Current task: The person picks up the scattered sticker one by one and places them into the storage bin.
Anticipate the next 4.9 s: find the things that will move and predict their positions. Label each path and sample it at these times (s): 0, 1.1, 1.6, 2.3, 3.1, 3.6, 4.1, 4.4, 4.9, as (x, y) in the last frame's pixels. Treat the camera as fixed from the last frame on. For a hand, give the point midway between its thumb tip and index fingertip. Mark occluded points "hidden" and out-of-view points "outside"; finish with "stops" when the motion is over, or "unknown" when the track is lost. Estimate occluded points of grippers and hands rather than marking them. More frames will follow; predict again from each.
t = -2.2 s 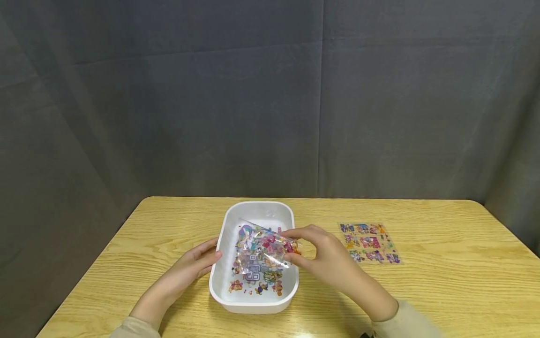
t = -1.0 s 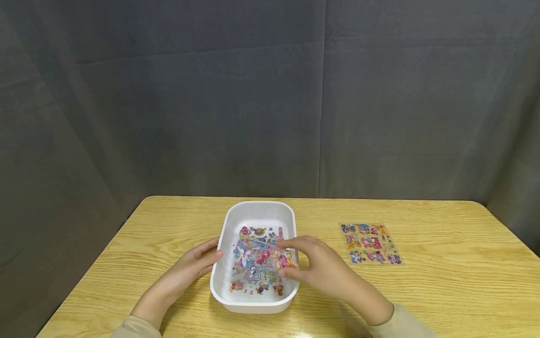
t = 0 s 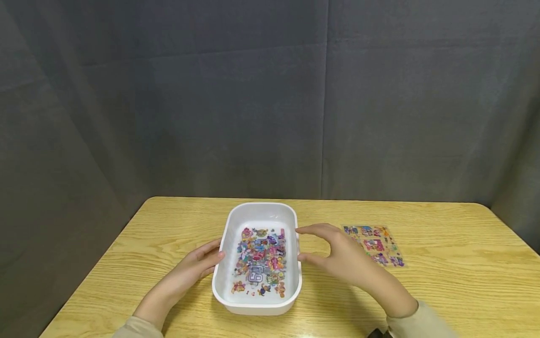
right hand: (297, 239) (331, 222) (344, 221) (361, 221) (374, 223) (379, 230) (381, 236) (380, 238) (380, 242)

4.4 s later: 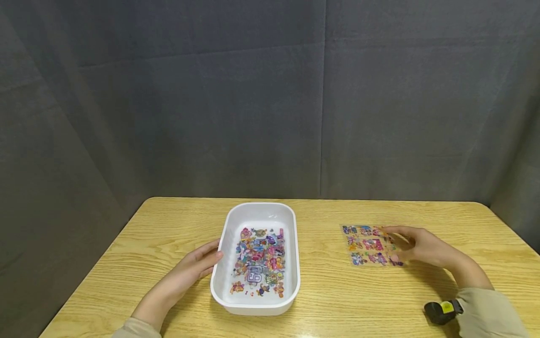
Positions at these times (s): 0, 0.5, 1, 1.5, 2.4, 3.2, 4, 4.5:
clear sticker sheet with purple and yellow cartoons: (372, 245) (372, 245) (372, 244) (372, 244) (371, 236) (365, 228) (346, 226) (334, 227)
right hand: (379, 238) (379, 242) (379, 242) (381, 241) (382, 234) (374, 225) (355, 222) (347, 223)

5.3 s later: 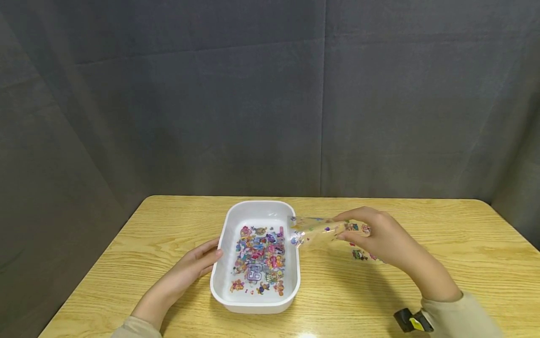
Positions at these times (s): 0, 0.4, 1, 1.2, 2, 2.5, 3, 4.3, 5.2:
clear sticker sheet with purple and yellow cartoons: (318, 229) (306, 236) (283, 250) (275, 256) (265, 262) (260, 263) stops
right hand: (333, 226) (322, 231) (305, 242) (300, 246) (291, 251) (289, 253) (297, 249) (333, 228) (352, 235)

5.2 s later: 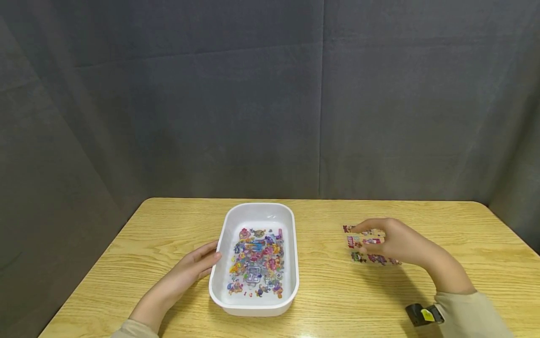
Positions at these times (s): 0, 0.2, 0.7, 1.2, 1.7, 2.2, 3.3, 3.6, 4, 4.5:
right hand: (350, 237) (355, 236) (365, 236) (374, 237) (379, 239) (380, 242) (379, 244) (379, 243) (380, 242) (378, 234)

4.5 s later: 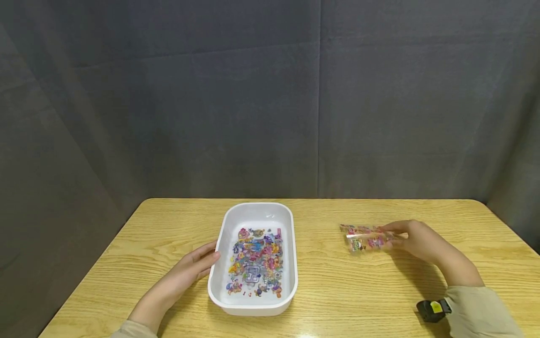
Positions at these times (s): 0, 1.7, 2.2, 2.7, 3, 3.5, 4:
clear sticker sheet with pink and green cartoons: (369, 238) (351, 230) (345, 229) (339, 227) (336, 226) (327, 225) (321, 226)
right hand: (376, 233) (359, 225) (355, 224) (350, 222) (347, 221) (342, 220) (336, 222)

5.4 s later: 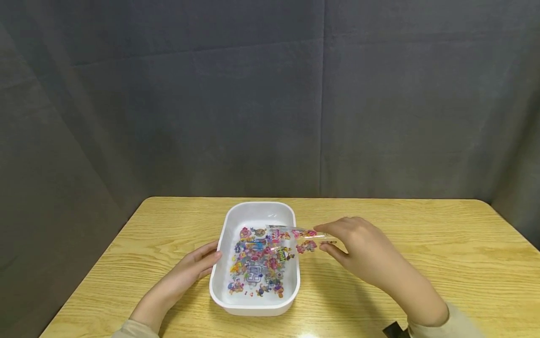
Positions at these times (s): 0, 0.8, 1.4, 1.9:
clear sticker sheet with pink and green cartoons: (297, 241) (268, 260) (262, 272) hidden
right hand: (316, 235) (294, 250) (283, 261) unknown

